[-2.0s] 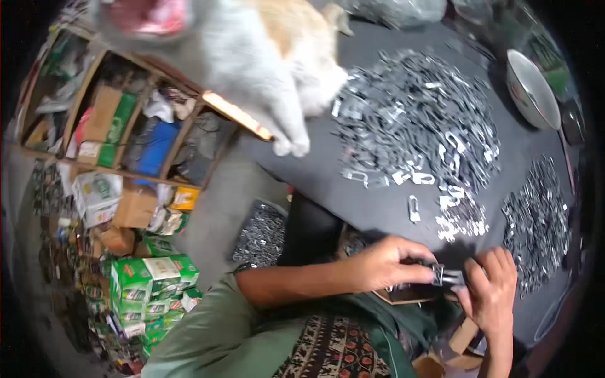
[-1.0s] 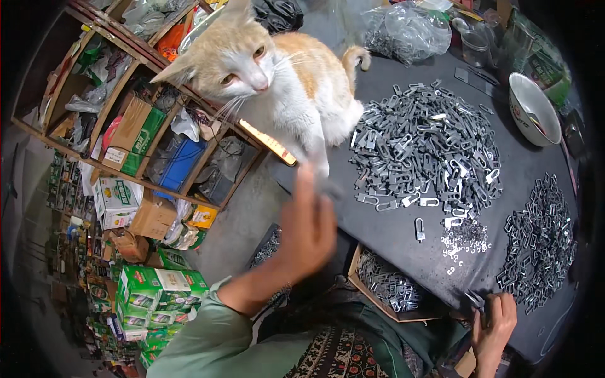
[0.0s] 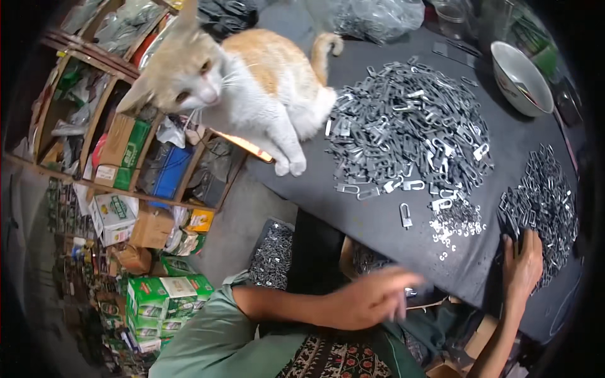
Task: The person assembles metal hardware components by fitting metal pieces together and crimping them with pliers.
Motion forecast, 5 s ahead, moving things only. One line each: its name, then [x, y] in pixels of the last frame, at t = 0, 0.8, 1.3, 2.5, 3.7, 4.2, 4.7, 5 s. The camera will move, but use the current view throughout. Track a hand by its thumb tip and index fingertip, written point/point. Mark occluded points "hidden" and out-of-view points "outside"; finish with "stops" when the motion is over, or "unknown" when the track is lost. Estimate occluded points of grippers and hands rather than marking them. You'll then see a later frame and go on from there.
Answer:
needle-nose pliers with yellow grips: [510, 232] [510, 225] [511, 224] [519, 229] [487, 267] [477, 286] [479, 299] [439, 314]
slotted metal hasp piece: [410, 291] [397, 309] [400, 283] [420, 318] [399, 299] [432, 285] [446, 297] [425, 305]
rectangular metal loop: hidden hidden hidden hidden hidden hidden [460, 299] [442, 302]
left hand: [399, 290]/[422, 274] [386, 317]/[400, 318] [392, 287]/[399, 279] [419, 326]/[424, 321] [391, 305]/[407, 292] [428, 291]/[436, 277] [439, 300]/[444, 292] [417, 310]/[424, 304]
right hand: [514, 238]/[527, 232] [515, 232]/[526, 232] [519, 235]/[527, 226] [523, 238]/[529, 232] [492, 285]/[502, 273] [475, 296]/[484, 283] [462, 298]/[463, 295] [432, 316]/[442, 310]

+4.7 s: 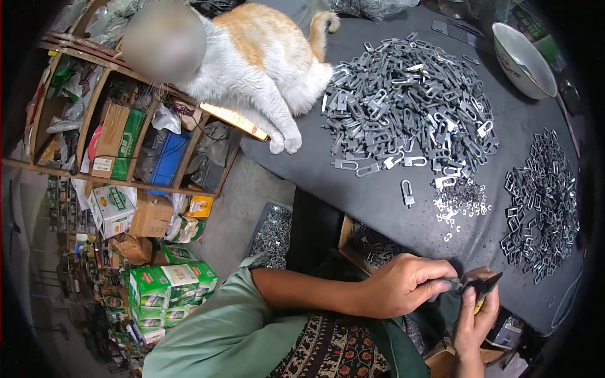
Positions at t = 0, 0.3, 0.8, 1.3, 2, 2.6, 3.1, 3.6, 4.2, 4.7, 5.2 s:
needle-nose pliers with yellow grips: [484, 287] [443, 301] [468, 250] [475, 234] [453, 274] [439, 299] hidden hidden [460, 304] [551, 277] [503, 281]
slotted metal hasp piece: [450, 283] [428, 291] [407, 288] [409, 283] [418, 264] [405, 287] hidden hidden hidden hidden hidden
rectangular metal loop: [464, 285] [446, 289] [419, 292] [417, 290] [428, 269] [414, 295] hidden hidden hidden hidden hidden
handful of slotted metal hasp pieces: hidden hidden hidden hidden hidden hidden hidden [424, 114] [409, 114] [397, 192] [427, 272]
left hand: [443, 286]/[448, 278] [420, 296]/[427, 290] [402, 294]/[415, 290] [405, 291]/[413, 283] [420, 270]/[426, 265] [409, 293]/[424, 269] [435, 127]/[437, 106] [397, 125]/[439, 119] [398, 130]/[417, 119] [393, 184]/[400, 175] [429, 279]/[432, 277]
right hand: [467, 285]/[467, 282] [436, 303]/[446, 297] [464, 268]/[483, 257] [478, 249]/[490, 236] [451, 286]/[470, 270] [435, 310]/[460, 291] [410, 310]/[422, 305] [433, 334]/[442, 330] [471, 329]/[483, 323] [549, 279]/[554, 277] [500, 289]/[509, 285]

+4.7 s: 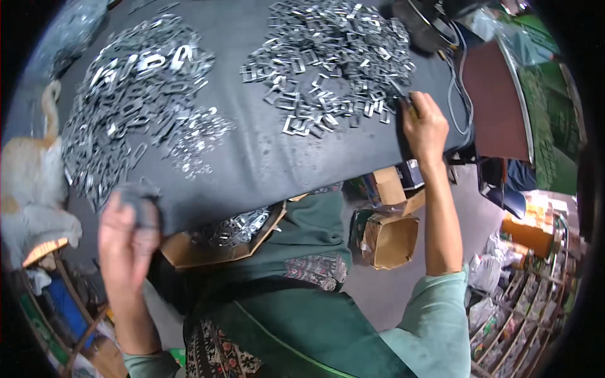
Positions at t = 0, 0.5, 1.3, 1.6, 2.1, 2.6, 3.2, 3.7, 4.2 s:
needle-nose pliers with yellow grips: [406, 100] [335, 156] [263, 238] [254, 238] [246, 153] [237, 184] [242, 217] [252, 224] [257, 232]
handful of slotted metal hasp pieces: [139, 199] [226, 232] [235, 247] [231, 251] [191, 239] [189, 234] [197, 240] [210, 237] [213, 245]
rectangular metal loop: hidden hidden [249, 244] [238, 244] [209, 234] [207, 223] [217, 237] [225, 238] [231, 248]
left hand: [123, 202]/[135, 181] [233, 237]/[237, 231] [227, 248]/[230, 231] [223, 260]/[224, 242] [200, 247]/[208, 230] [202, 238]/[209, 224] [209, 249]/[219, 231] [220, 247]/[227, 231] [224, 255]/[234, 239]
right hand: [406, 103]/[410, 97] [339, 165]/[346, 153] [260, 252]/[269, 241] [245, 255]/[256, 248] [264, 164]/[256, 144] [254, 192]/[256, 168] [255, 230]/[248, 193] [283, 236]/[258, 203] [274, 242]/[258, 202]

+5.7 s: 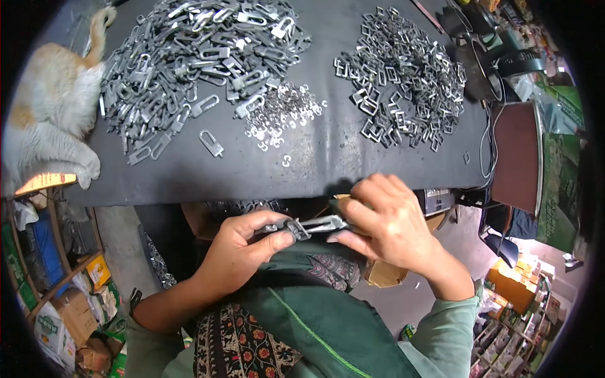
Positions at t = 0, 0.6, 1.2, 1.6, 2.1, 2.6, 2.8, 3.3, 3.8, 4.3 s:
needle-nose pliers with yellow grips: [334, 223] [364, 107] [328, 148] [339, 167] [311, 221] [340, 211] [323, 225] [327, 172] [313, 147] [312, 147]
handful of slotted metal hasp pieces: [277, 227] [245, 226] [217, 208] [284, 212] [283, 232] [295, 230] [294, 237] [272, 235] [276, 233] [266, 232]
rectangular metal loop: [298, 230] [260, 232] hidden hidden hidden hidden hidden hidden hidden hidden
rectangular metal loop: hidden hidden hidden [322, 178] [322, 197] [321, 216] [307, 230] [287, 228] [291, 237] [281, 231]
left hand: [291, 238]/[294, 231] [244, 233]/[256, 218] [223, 212]/[231, 201] [275, 219]/[286, 209] [283, 228]/[292, 233] [294, 237]/[306, 240] [294, 239]/[301, 240] [270, 243]/[284, 222] [275, 242]/[286, 235] [272, 240]/[275, 225]
right hand: [339, 234]/[349, 211] [377, 111]/[380, 106] [352, 152]/[357, 149] [325, 187]/[340, 188] [311, 226]/[322, 216] [319, 225]/[326, 218] [312, 234]/[317, 225] [332, 193]/[345, 165] [336, 145]/[322, 130] [331, 147]/[321, 128]

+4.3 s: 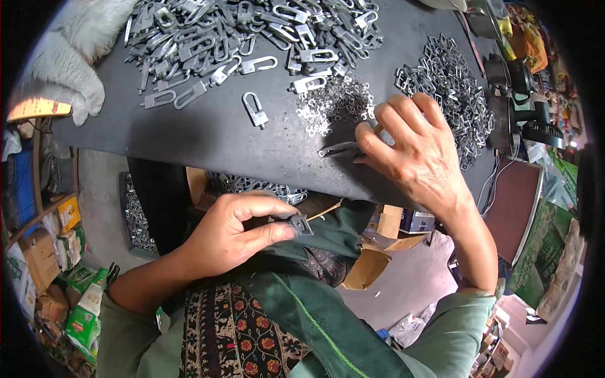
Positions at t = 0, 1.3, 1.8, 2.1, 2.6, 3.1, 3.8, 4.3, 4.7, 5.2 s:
needle-nose pliers with yellow grips: [355, 148] [345, 223] [422, 137] [414, 85] [384, 162] [367, 195] [351, 194] [369, 147] [360, 145] [356, 189]
rectangular metal loop: [302, 226] [314, 224] hidden hidden hidden hidden hidden hidden hidden hidden
handful of slotted metal hasp pieces: hidden hidden [185, 42] [186, 35] [166, 86] [297, 203] [306, 204] [291, 231] [281, 219] [291, 198]
rectangular metal loop: hidden hidden hidden hidden hidden [337, 196] [327, 210] [307, 237] [302, 222] [311, 204]
left hand: [291, 233]/[295, 217] [217, 120]/[210, 69] [174, 57]/[177, 26] [182, 52]/[179, 20] [151, 91]/[177, 59] [300, 205]/[312, 201] [304, 217]/[309, 202] [291, 240]/[307, 225] [290, 231]/[294, 214] [295, 205]/[307, 198]
right hand: [374, 154]/[373, 133] [349, 237]/[360, 214] [412, 146]/[429, 147] [419, 98]/[429, 100] [397, 181]/[402, 167] [339, 204]/[347, 198] [324, 218]/[328, 218] [379, 157]/[389, 134] [372, 157]/[379, 133] [367, 197]/[383, 172]

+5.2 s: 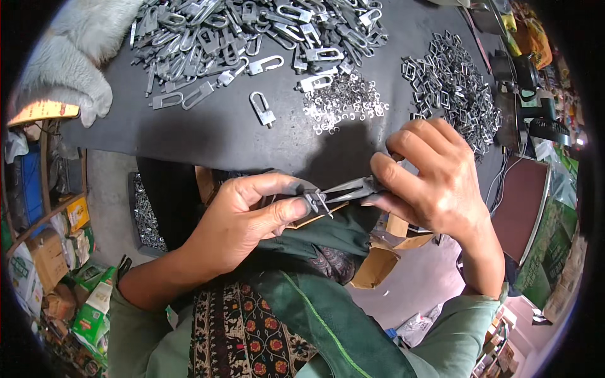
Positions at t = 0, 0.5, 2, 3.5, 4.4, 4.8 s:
needle-nose pliers with yellow grips: [364, 187] [363, 204] [368, 201] [370, 140] [356, 190] [353, 220]
handful of slotted metal hasp pieces: [301, 197] [304, 202] [317, 205] [288, 202] [299, 194] [277, 221]
rectangular metal loop: hidden hidden [349, 205] [307, 207] [321, 197] [316, 225]
left hand: [304, 203]/[316, 196] [311, 207]/[314, 192] [324, 214]/[328, 203] [296, 215]/[298, 200] [309, 204]/[317, 192] [290, 235]/[294, 208]
right hand: [375, 195]/[391, 170] [371, 219]/[390, 198] [353, 212]/[363, 205] [379, 157]/[394, 138] [357, 206]/[376, 175] [355, 231]/[374, 198]

